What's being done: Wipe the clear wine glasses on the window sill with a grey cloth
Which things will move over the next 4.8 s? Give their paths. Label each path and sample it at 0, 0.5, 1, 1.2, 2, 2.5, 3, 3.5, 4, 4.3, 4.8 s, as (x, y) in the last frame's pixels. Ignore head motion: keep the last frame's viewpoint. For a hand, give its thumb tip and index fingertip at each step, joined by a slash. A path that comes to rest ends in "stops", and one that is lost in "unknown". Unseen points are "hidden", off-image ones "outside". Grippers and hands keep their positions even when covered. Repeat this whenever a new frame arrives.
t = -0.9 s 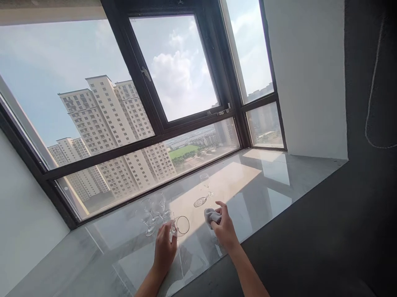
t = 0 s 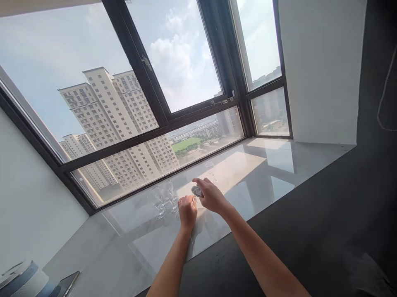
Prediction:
grey cloth: (197, 191) (213, 193) (211, 189) (216, 190) (220, 188) (228, 183) (226, 184) (218, 192) (212, 206) stops
clear wine glass: (193, 199) (197, 195) (201, 197) (202, 195) (206, 195) (207, 187) (214, 184) (217, 180) stops
clear wine glass: (159, 208) (159, 208) (159, 208) (159, 208) (159, 208) (159, 208) (159, 208) (159, 208) (154, 210) (159, 205) (157, 217)
left hand: (192, 200)/(196, 196) (195, 199)/(197, 200) (197, 201)/(199, 202) (198, 201)/(200, 201) (203, 201)/(201, 207) (210, 195)/(209, 201) (220, 189)/(220, 188) (180, 206)/(183, 202) (161, 208)/(152, 205) (164, 208)/(160, 205) (164, 215)/(162, 216)
right hand: (206, 195)/(193, 181) (217, 197)/(214, 183) (216, 194)/(211, 178) (221, 194)/(216, 179) (223, 191)/(222, 179) (230, 186)/(231, 176) (226, 188)/(228, 177) (219, 194)/(218, 184) (217, 209)/(210, 199) stops

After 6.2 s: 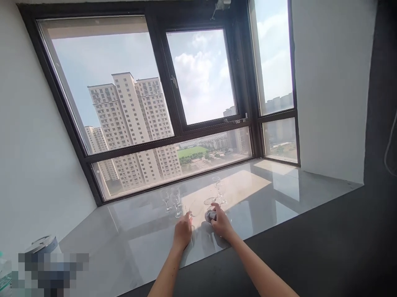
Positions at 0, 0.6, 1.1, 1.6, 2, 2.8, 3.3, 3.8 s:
grey cloth: (210, 215) (214, 210) (238, 208) (242, 209) stops
clear wine glass: (189, 214) (195, 217) (199, 210) (227, 205) stops
left hand: (189, 220)/(191, 213) (190, 218)/(196, 217) (199, 219)/(202, 221) (229, 210)/(228, 205) (228, 206)/(228, 203) (230, 206)/(226, 202) (217, 204)/(216, 195) (216, 201)/(219, 195)
right hand: (216, 221)/(210, 206) (217, 213)/(215, 200) (239, 213)/(237, 201) (246, 213)/(243, 202) stops

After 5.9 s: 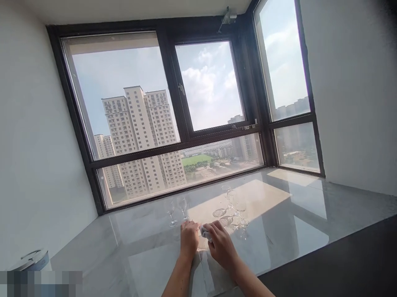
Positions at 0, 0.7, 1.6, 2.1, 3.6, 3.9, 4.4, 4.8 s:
grey cloth: (206, 233) (217, 225) (214, 229) (217, 225) (220, 222) stops
clear wine glass: (197, 228) (204, 220) (203, 211) (208, 207) (210, 199) stops
clear wine glass: (184, 210) (184, 210) (184, 210) (184, 210) (204, 222) (204, 223) (205, 225) (206, 214)
left hand: (196, 228)/(202, 227) (201, 226)/(204, 230) (206, 229)/(208, 219) (209, 210)/(205, 207) (197, 227)/(204, 226) (199, 225)/(204, 222) (199, 227)/(205, 227) (202, 222)/(205, 226)
right hand: (214, 240)/(201, 227) (222, 231)/(220, 214) (219, 236)/(213, 221) (223, 231)/(218, 216) (224, 227)/(222, 213) stops

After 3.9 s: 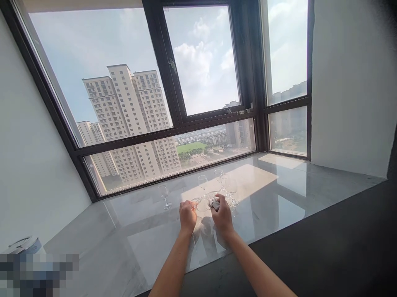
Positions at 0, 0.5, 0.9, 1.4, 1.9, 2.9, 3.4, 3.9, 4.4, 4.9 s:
grey cloth: (214, 203) (213, 205) (214, 204) (209, 205) (219, 203) (218, 204) (215, 204) (213, 205) (210, 211) (207, 214)
clear wine glass: (198, 205) (199, 207) (199, 198) (203, 203) (198, 203) (199, 198) (204, 196) (207, 195) stops
left hand: (193, 208)/(198, 205) (193, 209)/(198, 209) (196, 205)/(198, 208) (202, 210)/(204, 213) (191, 210)/(198, 208) (202, 207)/(196, 215) unknown
right hand: (216, 208)/(215, 197) (215, 209)/(213, 197) (217, 208)/(216, 196) (212, 211)/(211, 195) (222, 208)/(223, 192) (219, 209)/(221, 193) (217, 209)/(220, 189) (216, 209)/(218, 190) (213, 213)/(214, 191) (210, 215)/(204, 201)

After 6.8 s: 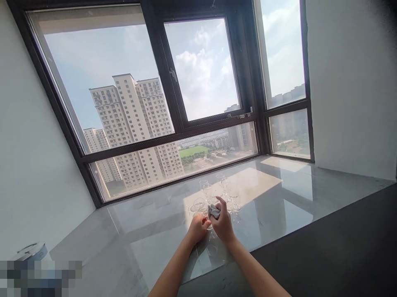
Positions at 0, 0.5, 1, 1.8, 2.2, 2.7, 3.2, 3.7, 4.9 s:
grey cloth: (214, 212) (236, 210) (255, 207) (254, 209) (251, 210) stops
clear wine glass: (208, 196) (208, 196) (208, 196) (208, 196) (208, 196) (208, 196) (211, 198) (187, 214) (164, 215)
clear wine glass: (210, 219) (212, 210) (210, 208) (210, 211) (174, 211) (162, 208) (165, 205) stops
left hand: (210, 221)/(208, 226) (212, 214)/(211, 216) (210, 213)/(212, 212) (210, 219)/(207, 223) (177, 220)/(174, 226) (164, 214)/(162, 214) (220, 213)/(218, 203) (196, 227)/(195, 218) (212, 236)/(209, 223)
right hand: (214, 214)/(216, 198) (238, 212)/(239, 196) (256, 208)/(262, 193) (255, 211)/(261, 190) (253, 211)/(260, 190) stops

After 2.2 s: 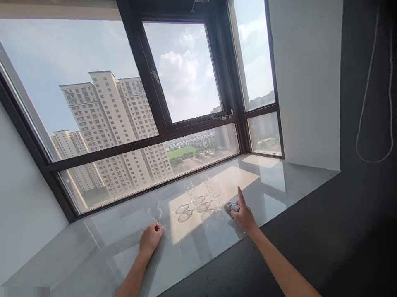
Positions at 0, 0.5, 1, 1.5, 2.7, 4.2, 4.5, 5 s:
clear wine glass: (218, 205) (218, 205) (218, 205) (218, 205) (218, 205) (140, 237) stops
clear wine glass: (194, 199) (194, 199) (196, 200) (172, 219) (147, 222) stops
clear wine glass: (156, 217) (144, 215) (146, 213) stops
left hand: (162, 226)/(159, 232) (148, 221)/(146, 221) (205, 213)/(203, 204) (181, 230)/(180, 221) (197, 237)/(194, 224) (148, 251)/(151, 245) (194, 224)/(195, 213) (193, 216)/(192, 210)

